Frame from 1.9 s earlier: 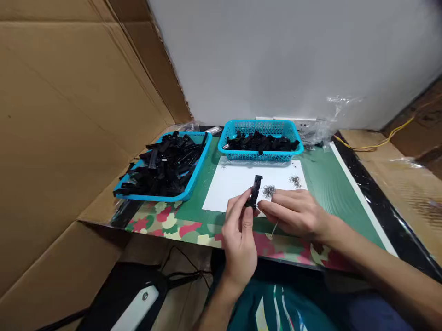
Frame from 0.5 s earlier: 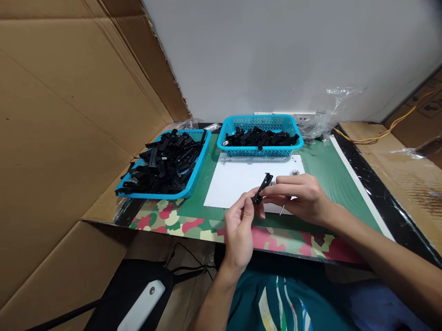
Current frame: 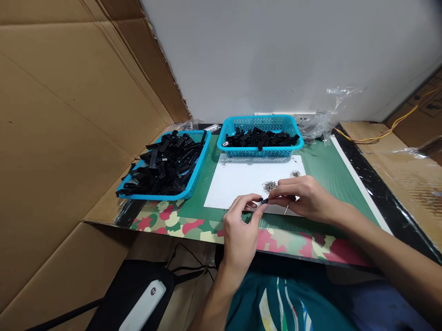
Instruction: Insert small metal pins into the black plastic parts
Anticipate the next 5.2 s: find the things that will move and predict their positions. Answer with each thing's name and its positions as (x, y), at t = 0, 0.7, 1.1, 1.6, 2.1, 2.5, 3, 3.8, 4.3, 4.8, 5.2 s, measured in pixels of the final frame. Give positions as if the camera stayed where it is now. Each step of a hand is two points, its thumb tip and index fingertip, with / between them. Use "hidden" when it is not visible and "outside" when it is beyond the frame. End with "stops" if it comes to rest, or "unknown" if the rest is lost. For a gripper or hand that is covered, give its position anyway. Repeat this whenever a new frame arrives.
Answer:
black plastic part: (265, 201) (273, 206) (271, 207) (269, 210) (278, 202) (258, 119) hidden hidden hidden hidden hidden
black plastic part: hidden hidden hidden hidden hidden hidden hidden hidden (177, 139) (267, 155) (277, 166)
thin metal rod tool: (286, 209) (279, 177) (276, 180) (277, 185) (303, 171) (312, 159) (302, 173) (301, 176) (307, 173) (307, 158) (301, 155)
left hand: (263, 205)/(261, 200) (272, 210)/(275, 203) (273, 211)/(277, 202) (272, 212)/(277, 204) (273, 209)/(274, 202) (261, 121)/(260, 118) (236, 116)/(238, 122) (182, 159)/(181, 159) (185, 141)/(182, 140) (264, 161)/(266, 162) (281, 166)/(282, 168)
right hand: (271, 200)/(271, 204) (271, 191)/(272, 188) (269, 194)/(271, 196) (270, 198)/(274, 204) (305, 162)/(300, 156) (309, 166)/(303, 161) (305, 172)/(300, 175) (301, 173)/(303, 178) (306, 168)/(308, 175) (301, 167)/(307, 172) (296, 159)/(297, 163)

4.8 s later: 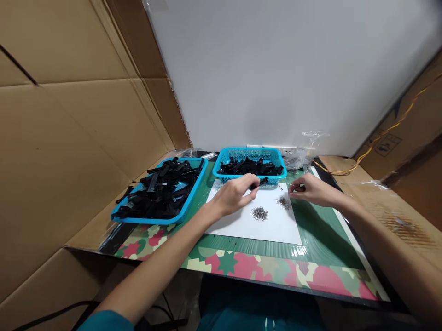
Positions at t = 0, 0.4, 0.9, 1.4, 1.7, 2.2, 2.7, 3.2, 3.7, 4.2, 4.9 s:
black plastic part: (258, 184) (267, 194) (270, 198) (271, 200) (273, 200) (275, 207) (273, 209) (274, 207) (272, 208) (272, 205) (258, 185)
thin metal rod tool: (293, 188) (286, 185) (281, 187) (281, 191) (286, 188) (286, 197) (283, 200) (285, 197) (285, 191) stops
left hand: (255, 189)/(257, 190) (270, 194)/(272, 195) (272, 198)/(273, 201) (273, 200)/(275, 204) (275, 205)/(278, 197) (277, 214)/(274, 207) (279, 215)/(275, 209) (278, 213)/(275, 208) (276, 211)/(274, 209) (277, 210)/(277, 208) (264, 187)/(267, 183)
right hand: (288, 195)/(293, 200) (281, 189)/(283, 192) (274, 194)/(276, 196) (274, 200)/(277, 202) (284, 201)/(290, 205) (284, 206)/(289, 210) (284, 206)/(288, 212) (286, 202)/(285, 207) (280, 192)/(287, 194) (282, 194)/(286, 197) (282, 192)/(280, 194)

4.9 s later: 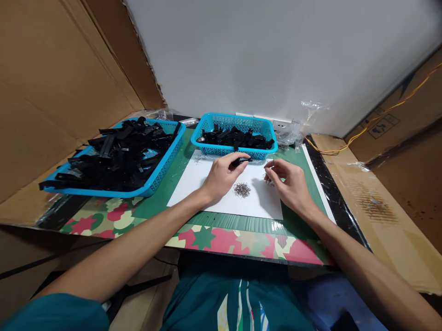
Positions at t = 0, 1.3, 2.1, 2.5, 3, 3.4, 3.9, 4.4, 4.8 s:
black plastic part: (241, 161) (249, 164) (254, 165) (253, 163) (259, 166) (261, 170) (259, 167) (261, 181) (258, 185)
thin metal rod tool: (270, 167) (259, 166) (263, 171) (271, 182) (270, 190) (269, 195) (268, 188) (267, 188) (267, 176)
left hand: (248, 163)/(251, 159) (253, 172)/(255, 170) (256, 174)/(256, 175) (256, 175)/(260, 155) (254, 180)/(260, 155) (254, 183)/(263, 163) (251, 182)/(263, 168) (257, 185)/(257, 179) (255, 188)/(257, 185)
right hand: (267, 169)/(264, 171) (256, 169)/(258, 170) (260, 172)/(259, 175) (268, 173)/(262, 175) (264, 179)/(256, 184) (261, 183)/(256, 188) (262, 180)/(255, 183) (265, 183)/(260, 187) (266, 176)/(258, 179)

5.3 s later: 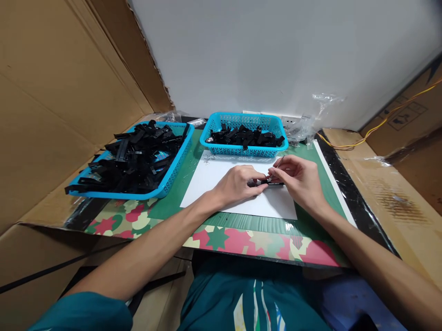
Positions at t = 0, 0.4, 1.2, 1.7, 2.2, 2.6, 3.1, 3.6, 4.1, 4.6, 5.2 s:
black plastic part: (267, 182) (264, 182) (252, 152) hidden hidden hidden hidden hidden hidden hidden hidden
black plastic part: hidden hidden hidden hidden hidden (140, 127) (140, 118) (252, 154) (263, 173) (260, 170) (267, 170)
thin metal rod tool: (279, 165) (277, 166) (311, 141) (294, 170) (291, 169) (293, 164) (292, 165) (288, 166) (283, 171) (280, 172) (284, 168)
left hand: (265, 186)/(269, 183) (266, 186)/(265, 189) (261, 154)/(261, 149) (268, 121)/(265, 121) (146, 129)/(145, 130) (147, 131)/(134, 126) (141, 115)/(134, 118) (247, 152)/(242, 150) (261, 175)/(269, 171) (262, 163)/(260, 152) (267, 175)/(271, 168)
right hand: (268, 168)/(273, 170) (268, 172)/(271, 178) (315, 141)/(307, 141) (290, 176)/(291, 177) (295, 168)/(291, 173) (294, 164)/(289, 168) (294, 165)/(288, 167) (288, 166)/(283, 166) (277, 172)/(278, 172) (276, 174)/(277, 174) (280, 167)/(285, 168)

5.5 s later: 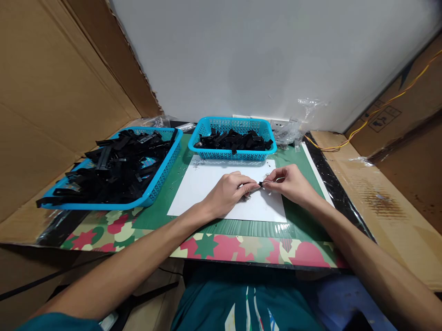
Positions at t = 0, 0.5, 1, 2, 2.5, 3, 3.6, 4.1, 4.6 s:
black plastic part: (253, 185) (253, 187) (254, 187) (256, 189) (255, 183) (253, 183) (251, 176) (256, 189) (256, 189)
left hand: (259, 185)/(259, 189) (262, 193)/(260, 193) (263, 195)/(259, 195) (264, 197)/(260, 195) (260, 191)/(263, 187) (257, 187)/(259, 189) (256, 180)/(259, 174) (262, 197)/(264, 196) (261, 195)/(263, 197)
right hand: (263, 185)/(266, 187) (264, 187)/(266, 187) (264, 187)/(267, 187) (265, 187)/(272, 189) (263, 188)/(272, 187) (257, 191)/(265, 189) (263, 177)/(275, 182) (262, 190)/(274, 193) (264, 188)/(271, 192)

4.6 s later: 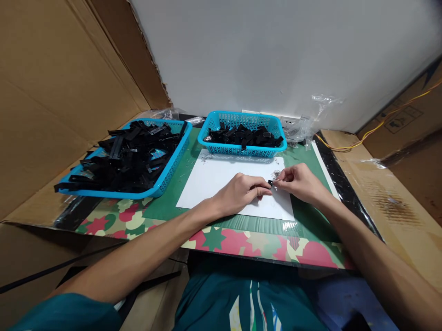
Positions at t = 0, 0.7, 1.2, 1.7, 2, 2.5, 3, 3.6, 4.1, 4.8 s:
black plastic part: (264, 185) (263, 182) (263, 181) (265, 181) (265, 182) (265, 181) (258, 155) (257, 155) (256, 157) (262, 166)
thin metal rod tool: (277, 179) (275, 177) (281, 161) (279, 166) (280, 164) (278, 163) (264, 175) (265, 175) (268, 176) (270, 172)
left hand: (269, 191)/(271, 192) (267, 186)/(268, 193) (265, 185)/(267, 191) (267, 187)/(265, 190) (267, 188)/(267, 190) (267, 186)/(265, 188) (257, 162)/(253, 164) (257, 163)/(254, 165) (256, 165)/(261, 166) (269, 175)/(266, 177)
right hand: (272, 184)/(278, 189) (270, 184)/(274, 190) (280, 165)/(277, 168) (273, 165)/(276, 172) (272, 166)/(276, 173) (271, 167)/(272, 176) (264, 178)/(260, 181) (263, 176)/(262, 178) (267, 177)/(265, 181) (267, 172)/(264, 174)

